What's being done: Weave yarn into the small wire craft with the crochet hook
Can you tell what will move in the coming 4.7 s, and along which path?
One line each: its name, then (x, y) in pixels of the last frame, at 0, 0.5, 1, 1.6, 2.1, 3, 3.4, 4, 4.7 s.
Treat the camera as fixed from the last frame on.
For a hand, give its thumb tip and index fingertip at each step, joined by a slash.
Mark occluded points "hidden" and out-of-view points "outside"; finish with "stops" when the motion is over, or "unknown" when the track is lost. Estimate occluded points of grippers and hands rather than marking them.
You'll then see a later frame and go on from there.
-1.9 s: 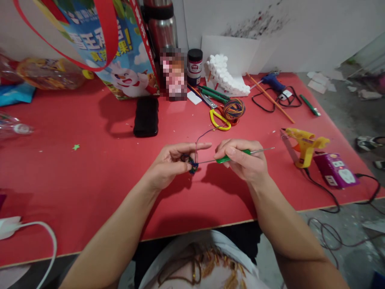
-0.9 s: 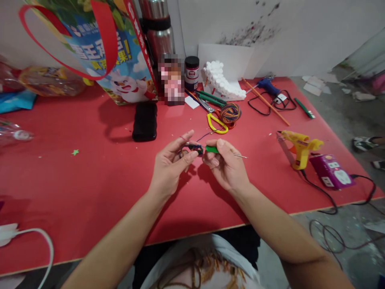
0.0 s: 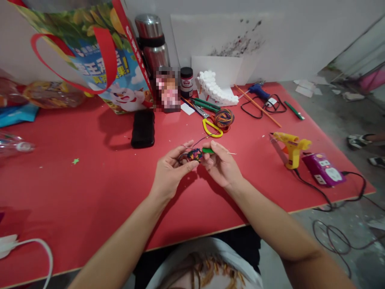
left hand: (200, 163)/(191, 142) (200, 160)/(189, 139) (191, 154)/(190, 142) (200, 166)/(191, 140) (200, 165)/(193, 140) (193, 158)/(191, 142) (186, 154)/(189, 142) (192, 158)/(188, 141) (196, 159)/(184, 133)
right hand: (210, 141)/(204, 146) (205, 148)/(204, 146) (206, 148)/(207, 145) (208, 146)/(204, 146) (201, 158)/(205, 151) (198, 154)/(201, 150) (196, 157)/(201, 150) (198, 156)/(198, 151) (200, 154)/(200, 156)

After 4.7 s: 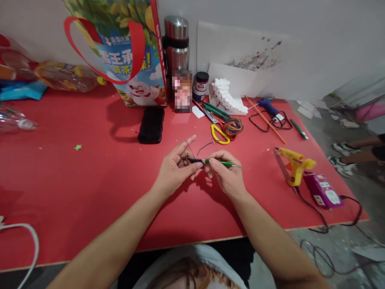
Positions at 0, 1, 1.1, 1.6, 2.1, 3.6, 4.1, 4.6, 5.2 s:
green-handled crochet hook: (219, 163) (227, 159) (227, 159) (228, 158) (230, 157) (227, 157) (227, 163) (226, 158) (224, 159)
small multicolored yarn and wire craft: (196, 162) (207, 162) (206, 163) (207, 162) (211, 161) (217, 160) (209, 171) (208, 168) (206, 168)
left hand: (206, 164)/(195, 135) (201, 161)/(203, 157) (205, 167)/(206, 159) (206, 168)/(206, 156) (203, 163)/(202, 158) (185, 155)/(194, 149) (199, 174)/(211, 172) (204, 170)/(200, 170) (204, 163)/(206, 175)
right hand: (209, 159)/(209, 160) (218, 155)/(219, 160) (218, 155)/(218, 160) (218, 154)/(219, 159) (220, 152)/(222, 158) (228, 151)/(229, 158) (218, 159)/(217, 164) (216, 154)/(218, 160) (213, 155)/(214, 160)

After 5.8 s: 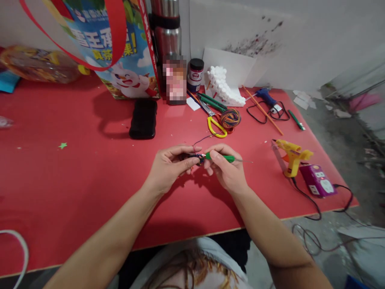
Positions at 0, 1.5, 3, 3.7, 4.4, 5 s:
green-handled crochet hook: (220, 157) (227, 159) (229, 162) (226, 165) (220, 175) (227, 169)
left hand: (202, 160)/(198, 149) (200, 159)/(196, 146) (199, 159)/(196, 144) (195, 153)/(195, 144) (190, 153)/(194, 152) (194, 150)/(192, 152)
right hand: (210, 151)/(207, 155) (215, 153)/(212, 155) (210, 163)/(210, 161) (208, 164)/(202, 158) (204, 170)/(192, 166) (209, 163)/(200, 160)

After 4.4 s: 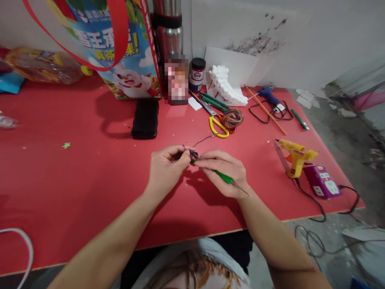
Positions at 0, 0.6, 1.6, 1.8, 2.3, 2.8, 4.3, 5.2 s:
green-handled crochet hook: (223, 176) (230, 169) (223, 172) (226, 170) (229, 168) (233, 167) (223, 167) (223, 167)
left hand: (192, 153)/(196, 152) (196, 150)/(194, 152) (195, 151)/(187, 154) (194, 150)/(188, 153) (196, 151)/(190, 152) (196, 152)/(192, 152) (207, 167)/(188, 126) (210, 165)/(184, 122)
right hand: (206, 170)/(194, 166) (211, 163)/(202, 160) (206, 165)/(197, 163) (207, 164)/(198, 162) (210, 159)/(201, 156) (213, 159)/(206, 159) (206, 162)/(206, 157) (206, 160)/(204, 156)

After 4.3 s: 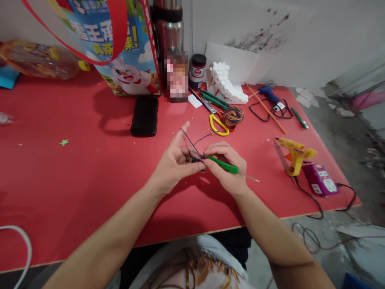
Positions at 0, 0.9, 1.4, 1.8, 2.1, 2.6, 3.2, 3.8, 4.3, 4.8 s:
green-handled crochet hook: (223, 165) (224, 164) (225, 164) (229, 169) (232, 163) (233, 161) (241, 162) (239, 173) (220, 188) (225, 190)
small multicolored yarn and wire craft: (196, 161) (196, 158) (196, 160) (199, 159) (200, 163) (203, 172) (200, 170) (197, 163) (198, 162) (195, 164)
left hand: (208, 165)/(188, 123) (210, 162)/(184, 119) (209, 163)/(188, 121) (209, 165)/(184, 119) (212, 169)/(189, 123) (211, 180)/(197, 126) (208, 178)/(196, 125) (208, 167)/(190, 123) (207, 165)/(193, 135) (204, 166)/(190, 120)
right hand: (207, 159)/(206, 155) (207, 157)/(205, 153) (209, 157)/(207, 154) (213, 155)/(208, 152) (214, 153)/(215, 151) (218, 157)/(218, 163) (221, 160)/(221, 164) (214, 163)/(213, 171) (199, 175)/(199, 174) (204, 173)/(204, 175)

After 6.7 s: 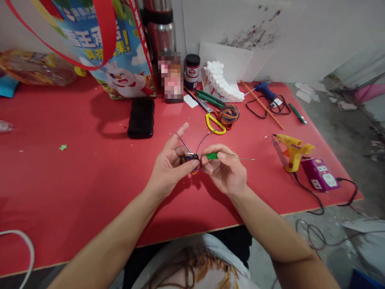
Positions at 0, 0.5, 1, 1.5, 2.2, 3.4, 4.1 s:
green-handled crochet hook: (219, 157) (214, 167) (217, 162) (217, 163) (211, 163) (215, 161) (224, 166)
small multicolored yarn and wire craft: (191, 161) (186, 161) (189, 163) (189, 163) (188, 165) (186, 160) (200, 174)
left hand: (201, 162)/(186, 124) (198, 162)/(185, 121) (197, 162)/(182, 123) (198, 162)/(182, 122) (197, 163)/(182, 121) (198, 163)/(181, 120) (206, 179)/(202, 130)
right hand: (216, 153)/(206, 153) (204, 166)/(195, 158) (209, 160)/(201, 151) (209, 161)/(199, 154) (206, 164)/(196, 149) (212, 157)/(201, 152) (221, 161)/(214, 167)

